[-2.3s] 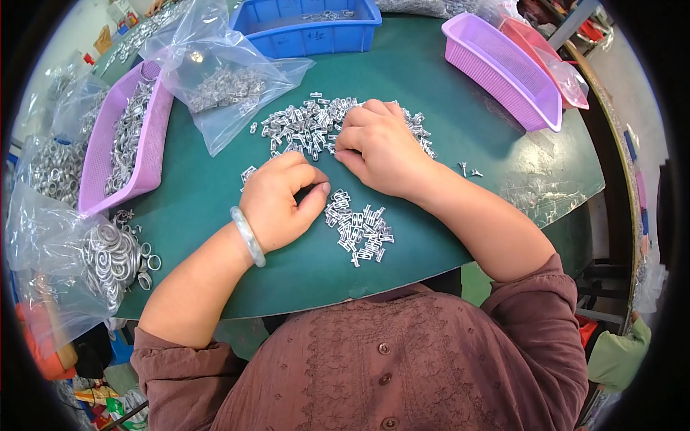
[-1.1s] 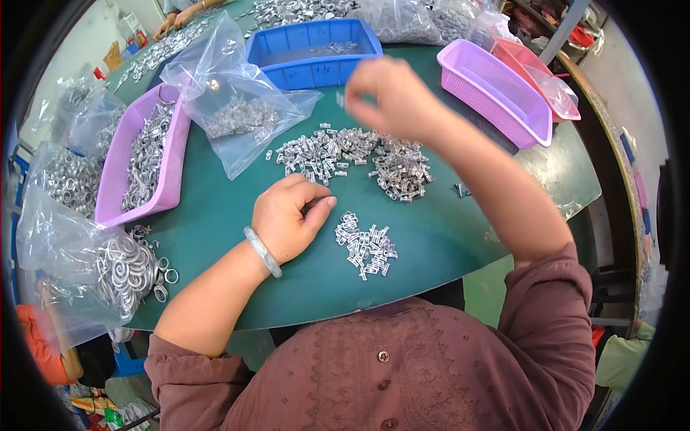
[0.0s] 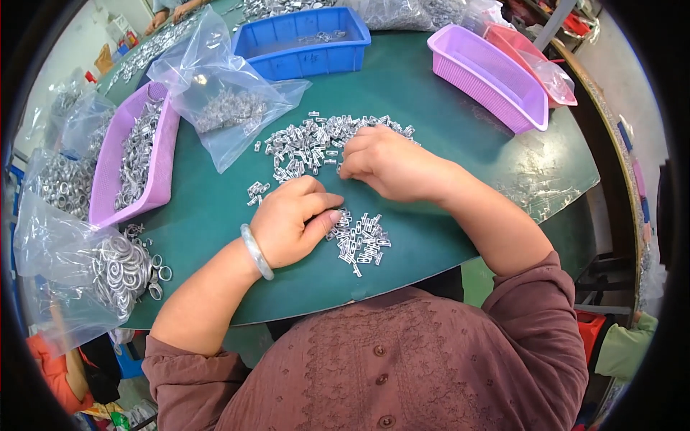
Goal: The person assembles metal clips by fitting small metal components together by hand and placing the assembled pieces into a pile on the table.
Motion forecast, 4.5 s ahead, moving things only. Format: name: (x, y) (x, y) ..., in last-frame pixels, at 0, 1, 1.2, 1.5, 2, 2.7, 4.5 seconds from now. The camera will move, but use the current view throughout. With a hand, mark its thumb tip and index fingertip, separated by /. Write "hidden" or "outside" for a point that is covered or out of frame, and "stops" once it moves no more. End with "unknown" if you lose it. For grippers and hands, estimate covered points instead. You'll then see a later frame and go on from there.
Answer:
small silver metal clip: (340, 168) (338, 199) (338, 199) (335, 199) (333, 200) (340, 211) hidden
left hand: (332, 214)/(339, 203) (318, 198)/(326, 188) (316, 199)/(325, 189) (324, 207)/(327, 194) (326, 210)/(323, 204) (322, 204)/(324, 193) unknown
right hand: (357, 180)/(351, 178) (354, 196)/(349, 189) (351, 200)/(349, 196) (346, 201)/(346, 196) (359, 190)/(356, 180) (346, 194)/(347, 192) (351, 179)/(345, 174)

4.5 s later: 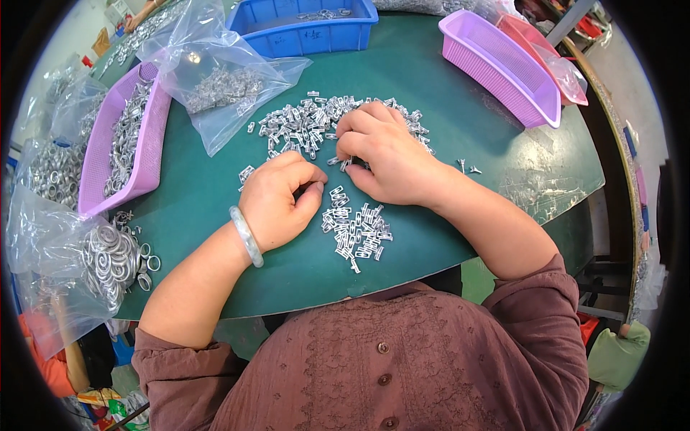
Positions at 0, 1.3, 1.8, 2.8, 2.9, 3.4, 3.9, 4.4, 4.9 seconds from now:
small silver metal clip: hidden (328, 168) (330, 184) hidden hidden hidden hidden hidden hidden
small silver metal clip: hidden hidden (333, 161) (333, 172) (333, 172) (338, 183) (338, 191) hidden hidden
right hand: (352, 165)/(345, 159) (347, 171)/(339, 164) (348, 172)/(335, 154) (339, 180)/(331, 169) (340, 180)/(330, 168) (350, 162)/(337, 152) (341, 167)/(339, 164) (339, 172)/(338, 170) (341, 174)/(338, 167)

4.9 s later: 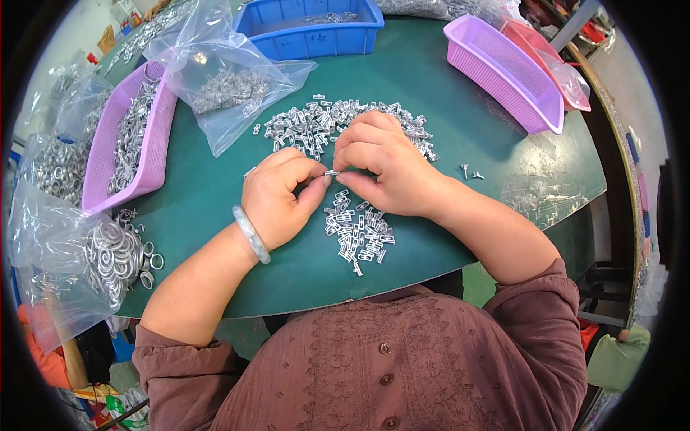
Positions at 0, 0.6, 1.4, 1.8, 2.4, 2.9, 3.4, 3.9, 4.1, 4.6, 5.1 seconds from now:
small silver metal clip: (331, 172) (334, 173) (334, 171) (333, 170) (332, 169) (334, 170) (333, 167) (335, 169) (336, 168) (337, 172) (335, 140)
right hand: (345, 178)/(342, 170) (344, 179)/(348, 170) (352, 173)/(347, 167) (347, 176)/(344, 169) (345, 170)/(345, 169) (347, 170)/(345, 168) (347, 171)/(348, 166) (347, 167)/(346, 162) (347, 166)/(343, 162) (347, 170)/(341, 165) (344, 136)/(344, 131)

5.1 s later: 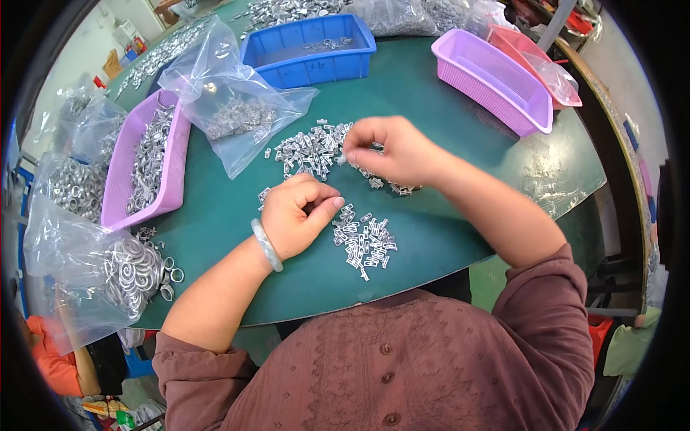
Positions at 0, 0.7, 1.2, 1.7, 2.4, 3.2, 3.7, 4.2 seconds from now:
small silver metal clip: hidden (374, 182) (367, 193) (362, 192) (358, 190) (364, 207) stops
left hand: (337, 204)/(335, 200) (347, 226)/(357, 209) (338, 205)/(346, 195) (343, 200)/(345, 193) (354, 204)/(347, 198) (352, 209)/(350, 206) (356, 202)/(353, 198) (353, 200)/(349, 199)
right hand: (348, 155)/(349, 151) (382, 179)/(382, 172) (378, 190)/(376, 186) (373, 196)/(374, 192) (369, 188)/(368, 186) (381, 189)/(379, 183) (372, 192)/(371, 187) (378, 195)/(374, 183)

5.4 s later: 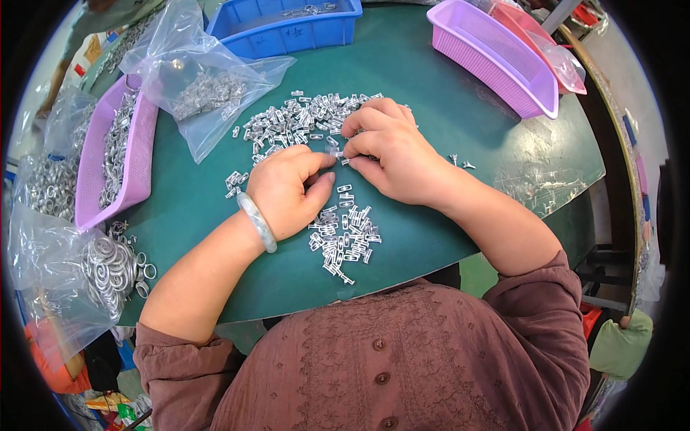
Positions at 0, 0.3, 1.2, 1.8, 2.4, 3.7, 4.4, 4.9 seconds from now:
small silver metal clip: hidden hidden (334, 161) (335, 162) (340, 167) (343, 176) hidden hidden
left hand: (326, 177)/(329, 169) (332, 179)/(330, 171) (326, 190)/(329, 185) (321, 174)/(324, 165) (327, 169)/(324, 169) (330, 189)/(326, 186) (315, 167)/(320, 161) (321, 167)/(321, 159)
right hand: (356, 161)/(352, 157) (349, 167)/(346, 163) (348, 160)/(347, 152) (351, 160)/(347, 160) (348, 165)/(347, 160) (356, 170)/(335, 140) (348, 166)/(344, 158) (345, 153)/(343, 154)

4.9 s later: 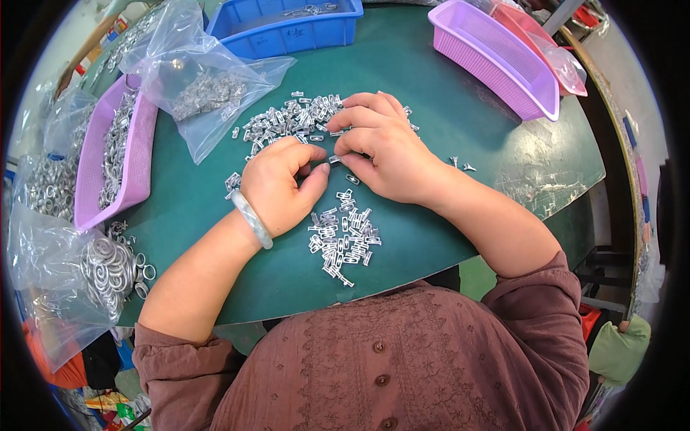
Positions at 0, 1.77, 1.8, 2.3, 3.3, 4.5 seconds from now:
left hand: (320, 168)/(320, 161) (326, 175)/(323, 169) (325, 175)/(323, 169) (324, 191)/(325, 186) (317, 170)/(322, 163) (326, 166)/(320, 166)

